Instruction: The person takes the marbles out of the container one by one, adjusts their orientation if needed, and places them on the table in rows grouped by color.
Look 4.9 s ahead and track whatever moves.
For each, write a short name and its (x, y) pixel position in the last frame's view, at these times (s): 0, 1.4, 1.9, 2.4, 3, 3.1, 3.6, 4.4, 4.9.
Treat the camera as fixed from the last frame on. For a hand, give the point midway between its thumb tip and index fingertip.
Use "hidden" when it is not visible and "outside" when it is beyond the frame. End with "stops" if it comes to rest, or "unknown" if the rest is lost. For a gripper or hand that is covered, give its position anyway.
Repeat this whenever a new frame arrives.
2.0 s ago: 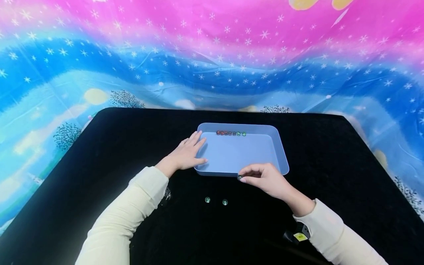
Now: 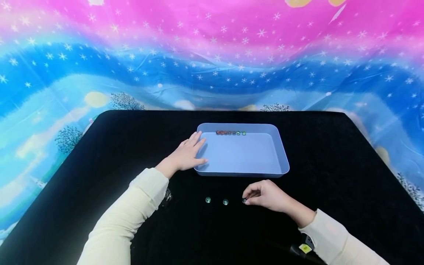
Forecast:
right hand: (246, 203) (247, 200) (247, 192) (249, 181) (255, 156) (254, 153) (252, 139) (251, 128) (248, 127)

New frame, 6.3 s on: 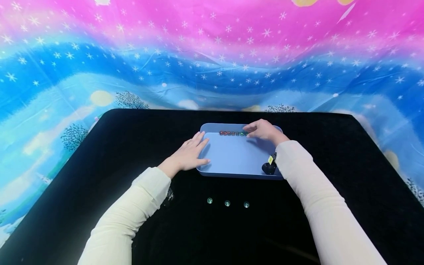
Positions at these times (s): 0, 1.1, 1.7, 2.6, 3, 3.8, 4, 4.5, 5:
green glass marble: (247, 134) (249, 135) (250, 133) (252, 134) (257, 142) (266, 154) (268, 158) (267, 174) (266, 183)
right hand: (247, 133) (253, 136) (250, 132) (253, 132) (259, 141) (269, 154) (271, 158) (271, 173) (271, 184)

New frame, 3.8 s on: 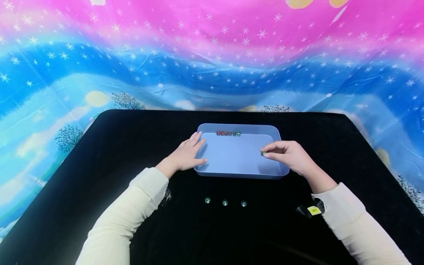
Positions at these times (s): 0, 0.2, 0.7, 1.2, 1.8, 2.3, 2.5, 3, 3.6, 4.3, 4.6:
green glass marble: (263, 153) (264, 157) (264, 172) (264, 181) (264, 192) (265, 197) (265, 200) (264, 204) stops
right hand: (265, 153) (267, 157) (267, 172) (268, 182) (267, 193) (267, 198) (266, 201) (265, 205) stops

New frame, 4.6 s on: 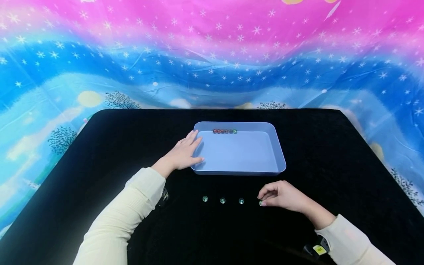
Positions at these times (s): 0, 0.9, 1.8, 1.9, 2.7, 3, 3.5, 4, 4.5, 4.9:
right hand: (263, 203) (262, 178) (254, 141) (252, 138) (242, 128) (240, 128) (236, 131) (236, 133) (241, 134) (242, 134)

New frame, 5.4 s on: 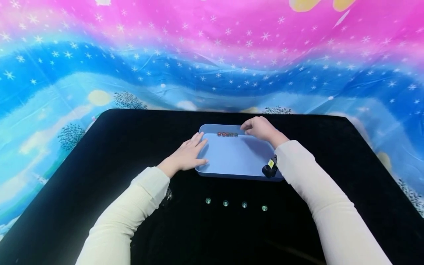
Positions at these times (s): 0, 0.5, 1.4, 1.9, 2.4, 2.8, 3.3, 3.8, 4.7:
green glass marble: (246, 132) (252, 132) (267, 152) (273, 167) (278, 181) (277, 192) (283, 202) stops
right hand: (246, 131) (252, 130) (268, 152) (274, 167) (281, 181) (281, 193) (285, 203) stops

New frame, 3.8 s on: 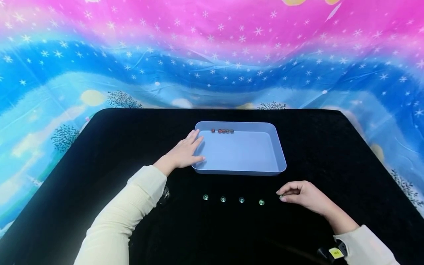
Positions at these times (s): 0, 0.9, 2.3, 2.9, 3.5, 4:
right hand: (282, 198) (282, 198) (269, 154) (253, 135) (243, 124) (236, 127)

